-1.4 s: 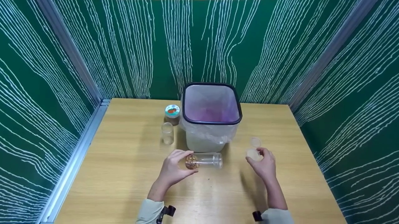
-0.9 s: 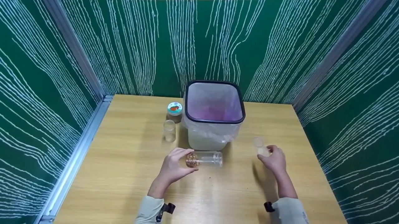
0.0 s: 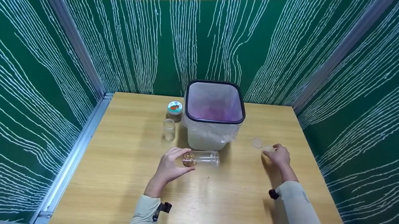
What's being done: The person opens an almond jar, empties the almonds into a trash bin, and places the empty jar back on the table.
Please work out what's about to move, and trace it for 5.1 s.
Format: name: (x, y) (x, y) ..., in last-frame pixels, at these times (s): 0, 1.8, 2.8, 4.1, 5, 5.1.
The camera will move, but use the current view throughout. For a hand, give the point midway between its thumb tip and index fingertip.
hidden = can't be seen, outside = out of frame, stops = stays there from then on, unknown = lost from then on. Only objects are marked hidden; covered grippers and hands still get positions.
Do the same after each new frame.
right hand: (277, 147) (276, 146) (275, 124) (260, 111) (250, 106) (250, 106)

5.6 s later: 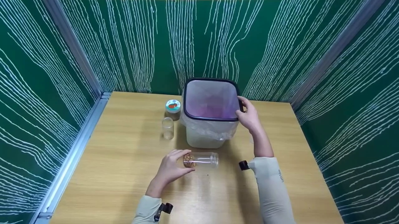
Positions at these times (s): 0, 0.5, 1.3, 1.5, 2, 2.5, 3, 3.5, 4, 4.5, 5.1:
clear plastic almond jar: (201, 159) (201, 159) (201, 149) (199, 145) (189, 126) (187, 111) (188, 99) (186, 93) (185, 87) (184, 87) (187, 87)
left hand: (201, 159) (202, 159) (199, 147) (198, 141) (187, 124) (188, 108) (187, 97) (186, 92) (184, 85) (183, 86) (186, 85)

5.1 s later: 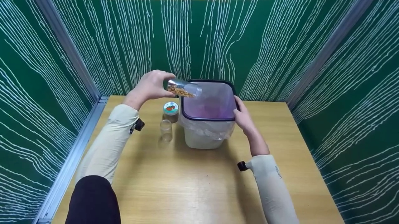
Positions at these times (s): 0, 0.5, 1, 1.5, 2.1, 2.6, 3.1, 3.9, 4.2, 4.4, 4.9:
clear plastic almond jar: (185, 88) (184, 89) (183, 90) (182, 90) (181, 90) (183, 92) (185, 92) (188, 93) (184, 91) (181, 90) (175, 90)
left hand: (183, 87) (183, 86) (183, 86) (183, 86) (184, 86) (185, 87) (188, 87) (190, 88) (185, 87) (183, 87) (175, 89)
right hand: (243, 101) (242, 101) (242, 101) (242, 101) (242, 102) (243, 101) (243, 101) (243, 102) (243, 101) (242, 101) (258, 110)

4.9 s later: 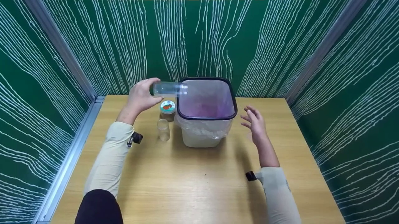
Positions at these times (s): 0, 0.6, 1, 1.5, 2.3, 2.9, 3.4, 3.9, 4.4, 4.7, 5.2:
clear plastic almond jar: (170, 89) (160, 90) (153, 95) (141, 104) (138, 116) (140, 125) (142, 128) (146, 131) (146, 134) (147, 137) (148, 137)
left hand: (170, 88) (164, 94) (160, 99) (156, 107) (152, 119) (153, 128) (155, 131) (158, 135) (158, 138) (159, 140) (160, 141)
right hand: (256, 107) (253, 124) (248, 129) (243, 134) (238, 143) (230, 148) (222, 158) (217, 163) (215, 165) stops

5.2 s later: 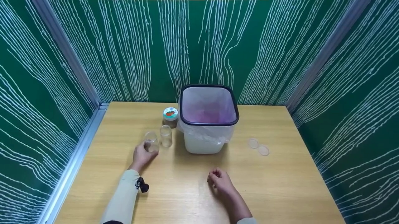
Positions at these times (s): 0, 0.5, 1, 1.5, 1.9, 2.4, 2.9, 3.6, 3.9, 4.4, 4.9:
left hand: (162, 147) (161, 147) (155, 147) (154, 124) (158, 112) (166, 107) (170, 108) (176, 117) (176, 117) (179, 114) unknown
right hand: (217, 173) (217, 174) (218, 173) (219, 171) (216, 164) (223, 159) (251, 118) (241, 109) stops

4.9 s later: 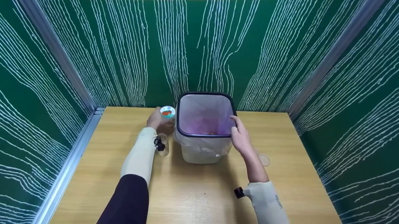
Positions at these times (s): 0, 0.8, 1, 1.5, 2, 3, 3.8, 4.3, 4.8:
jar with a colourful fruit-print lid: (164, 121) (155, 117) (150, 120) (150, 134) (153, 139) (156, 137) (176, 159) (188, 165) (197, 167)
right hand: (240, 120) (243, 117) (244, 116) (244, 115) (244, 116) (249, 122) (246, 148) (230, 155) (218, 159)

